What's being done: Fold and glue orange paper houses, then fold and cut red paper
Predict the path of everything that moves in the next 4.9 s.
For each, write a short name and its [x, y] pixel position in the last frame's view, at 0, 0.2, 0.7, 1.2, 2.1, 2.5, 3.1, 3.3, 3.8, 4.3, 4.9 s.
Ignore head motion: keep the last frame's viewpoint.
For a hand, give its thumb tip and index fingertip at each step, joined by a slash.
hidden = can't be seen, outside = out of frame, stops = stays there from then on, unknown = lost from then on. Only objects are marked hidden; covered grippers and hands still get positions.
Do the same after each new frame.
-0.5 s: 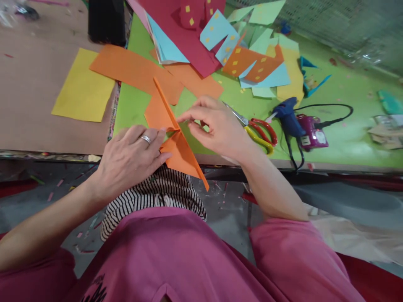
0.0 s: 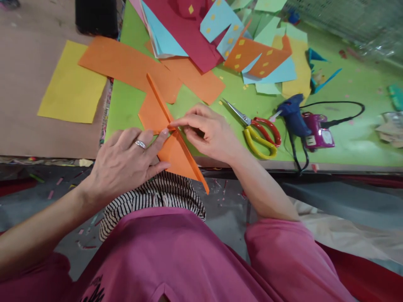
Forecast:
left hand: [166, 162]/[170, 131] [169, 163]/[167, 131] [169, 161]/[167, 131] [165, 159]/[163, 129] [157, 149]/[155, 136] [158, 150]/[155, 143] [151, 132]/[150, 126] [149, 129]/[148, 132] [148, 127]/[144, 132] [145, 127]/[149, 124] [134, 142]/[151, 137]
right hand: [188, 128]/[170, 127] [188, 129]/[169, 127] [188, 131]/[167, 126] [182, 135]/[170, 134] [172, 129]/[168, 129] [165, 125]/[163, 127] [163, 124]/[164, 128] [163, 129]/[161, 129] [166, 125]/[159, 130] [169, 123]/[168, 130] [168, 127]/[167, 126]

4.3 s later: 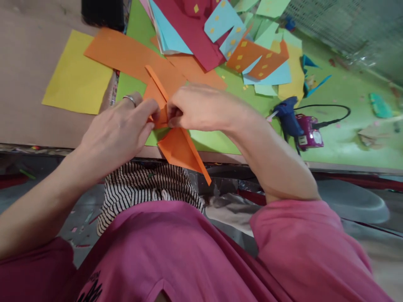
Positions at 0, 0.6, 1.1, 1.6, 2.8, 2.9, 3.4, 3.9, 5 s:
folded orange paper house: [169, 130] [168, 130] [166, 128] [171, 127] outside outside [163, 81] [166, 87] [172, 132]
left hand: [151, 120]/[154, 117] [140, 134]/[155, 131] [122, 137]/[145, 131] [140, 134]/[154, 125] outside outside/[133, 2] [97, 44]/[103, 52] [90, 44]/[97, 54] [161, 151]/[171, 137]
right hand: [174, 118]/[173, 125] [172, 122]/[171, 121] [163, 127]/[168, 123] [181, 122]/[183, 121] [283, 10]/[253, 3] [216, 63]/[204, 59] [200, 93]/[207, 105] [207, 95]/[204, 104] [187, 170]/[176, 170]

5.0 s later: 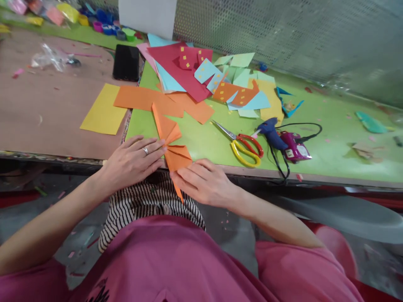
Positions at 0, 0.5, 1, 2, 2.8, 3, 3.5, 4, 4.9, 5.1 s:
folded orange paper house: [170, 147] [168, 140] [169, 138] [170, 137] [170, 140] [170, 139] [171, 138] [170, 138] [173, 138] [174, 139]
left hand: [161, 161]/[169, 151] [164, 164]/[166, 143] [165, 166]/[167, 143] [169, 172]/[169, 148] [160, 145]/[167, 131] [160, 144]/[171, 134] [157, 144]/[177, 133] [160, 149]/[175, 143] [161, 161]/[171, 150] [163, 161]/[171, 151]
right hand: [182, 177]/[172, 177] [172, 181]/[168, 164] [172, 145]/[168, 136] [172, 141]/[169, 139] [178, 144]/[168, 140] [178, 143]/[170, 143] [181, 146]/[174, 140] [187, 148]/[180, 140] [183, 173]/[171, 165] [180, 168]/[173, 165]

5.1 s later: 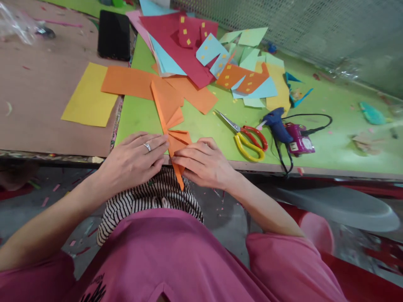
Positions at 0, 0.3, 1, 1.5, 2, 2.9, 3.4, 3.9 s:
folded orange paper house: [173, 132] [172, 131] [174, 128] [173, 122] stops
left hand: [161, 156]/[169, 145] [161, 166]/[172, 153] [167, 163]/[177, 159] [170, 154]/[169, 157] [171, 149]/[165, 152] [168, 153]/[170, 138] stops
right hand: [180, 163]/[172, 160] [183, 156]/[175, 152] [190, 155]/[184, 154] [191, 153]/[189, 153] [191, 151]/[189, 153] [191, 150]/[190, 152] [186, 164]/[180, 148] [183, 168]/[180, 149]

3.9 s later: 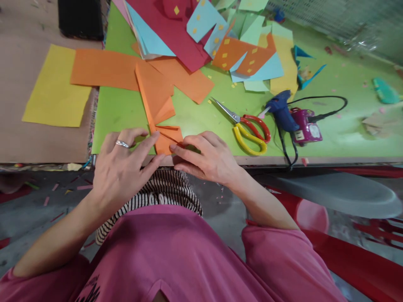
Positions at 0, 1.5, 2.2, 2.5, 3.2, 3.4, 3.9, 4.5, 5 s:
folded orange paper house: [160, 115] [155, 115] [156, 114] [156, 114] [164, 102] [162, 96] [147, 127] [122, 76] [162, 122]
left hand: [159, 154]/[159, 134] [154, 159]/[162, 148] [160, 172]/[168, 153] [157, 168]/[161, 154] [156, 89]/[153, 87] [157, 90]/[152, 95] [119, 31]/[119, 35] [94, 90]/[80, 63] [153, 152]/[168, 145]
right hand: [176, 168]/[171, 146] [176, 168]/[167, 145] [168, 183]/[160, 151] [176, 179]/[176, 147] [210, 87]/[202, 105] [206, 90]/[200, 93] [189, 97]/[186, 101] [168, 86]/[168, 86] [181, 149]/[170, 144]

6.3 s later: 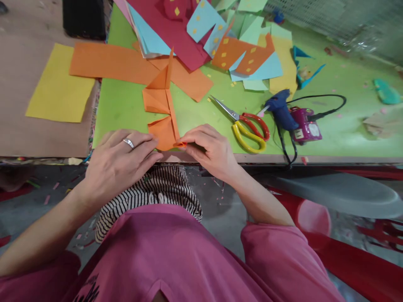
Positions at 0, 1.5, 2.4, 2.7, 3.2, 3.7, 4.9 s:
folded orange paper house: [162, 112] [169, 112] [164, 109] [165, 110] [167, 111] [167, 107] [180, 81]
left hand: [155, 153]/[163, 143] [144, 152]/[160, 144] [145, 151]/[166, 140] [151, 150]/[169, 138] [152, 150]/[168, 141] [175, 158]/[182, 144] [145, 55]/[133, 64]
right hand: [179, 145]/[175, 144] [178, 144]/[179, 146] [177, 136]/[176, 133] [178, 137]/[177, 135] [184, 140]/[176, 135] [186, 143]/[175, 135] [181, 57]/[194, 74]

